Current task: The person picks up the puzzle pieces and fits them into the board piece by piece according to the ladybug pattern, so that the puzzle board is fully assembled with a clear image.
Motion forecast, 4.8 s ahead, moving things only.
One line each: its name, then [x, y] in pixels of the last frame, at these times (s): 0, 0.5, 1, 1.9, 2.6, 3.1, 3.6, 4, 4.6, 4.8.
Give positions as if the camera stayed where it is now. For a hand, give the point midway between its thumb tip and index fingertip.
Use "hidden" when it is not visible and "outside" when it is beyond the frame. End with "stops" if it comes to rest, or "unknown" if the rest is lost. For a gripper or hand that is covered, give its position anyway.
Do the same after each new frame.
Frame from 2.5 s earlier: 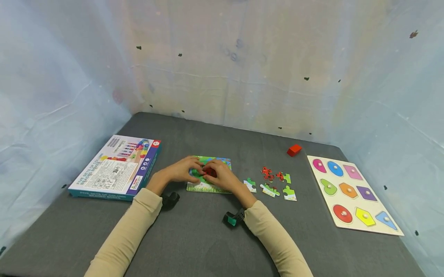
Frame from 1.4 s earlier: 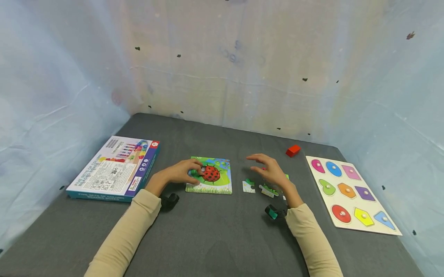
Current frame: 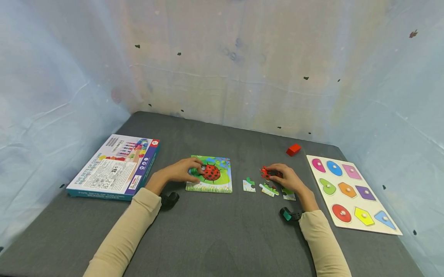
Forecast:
red spotted puzzle piece: [267, 172] [251, 165] [220, 165] [208, 171] [209, 172] stops
right hand: [266, 174] [251, 168] [221, 168] [209, 175] [207, 177] [206, 176] [228, 167] [271, 166] [283, 178] [283, 178]

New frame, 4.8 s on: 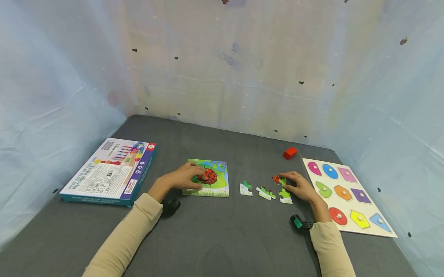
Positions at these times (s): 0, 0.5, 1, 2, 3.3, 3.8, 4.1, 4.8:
red and green puzzle piece: [280, 181] [277, 177] [254, 172] [220, 176] [220, 178] [219, 179] [221, 176] [221, 176]
right hand: [280, 181] [278, 179] [254, 173] [217, 179] [216, 181] [215, 186] [215, 187] [218, 184]

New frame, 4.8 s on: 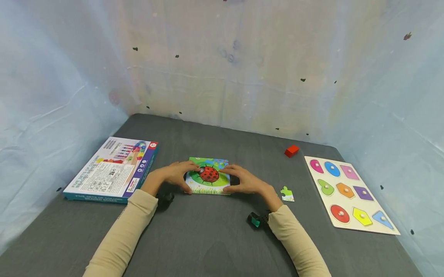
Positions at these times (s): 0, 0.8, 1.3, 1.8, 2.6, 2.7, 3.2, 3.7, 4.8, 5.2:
dark green and white corner puzzle piece: hidden [247, 186] [248, 186] [228, 181] [197, 183] [196, 184] [194, 185] stops
right hand: [220, 182] [247, 187] [247, 188] [227, 183] [196, 187] [195, 187] [193, 188] [193, 188] [197, 188] [233, 179]

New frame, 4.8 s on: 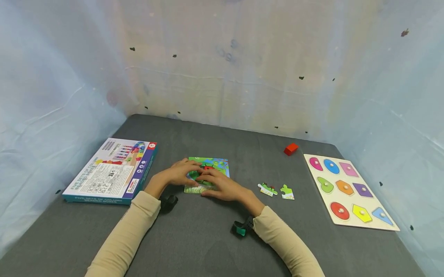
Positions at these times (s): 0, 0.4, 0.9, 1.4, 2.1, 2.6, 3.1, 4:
green and white edge puzzle piece: [268, 189] [268, 189] [268, 189] [268, 190] [237, 179] [214, 181] [208, 184] [208, 185]
right hand: [197, 188] [233, 178] [263, 190] [267, 193] [238, 180] [214, 183] [209, 186] [208, 186]

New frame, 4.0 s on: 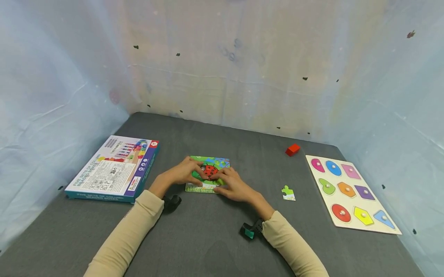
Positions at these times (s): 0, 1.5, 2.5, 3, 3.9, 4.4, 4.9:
right hand: [209, 186] [211, 188] [211, 187] [230, 178] [283, 185] [288, 193] [286, 194]

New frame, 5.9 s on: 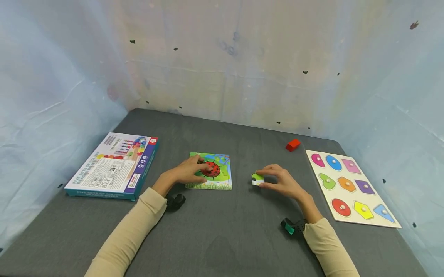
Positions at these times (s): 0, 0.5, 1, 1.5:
light green and white corner puzzle piece: [257, 179] [229, 179] [223, 181] [223, 182]
right hand: [256, 182] [228, 181] [221, 183] [220, 184]

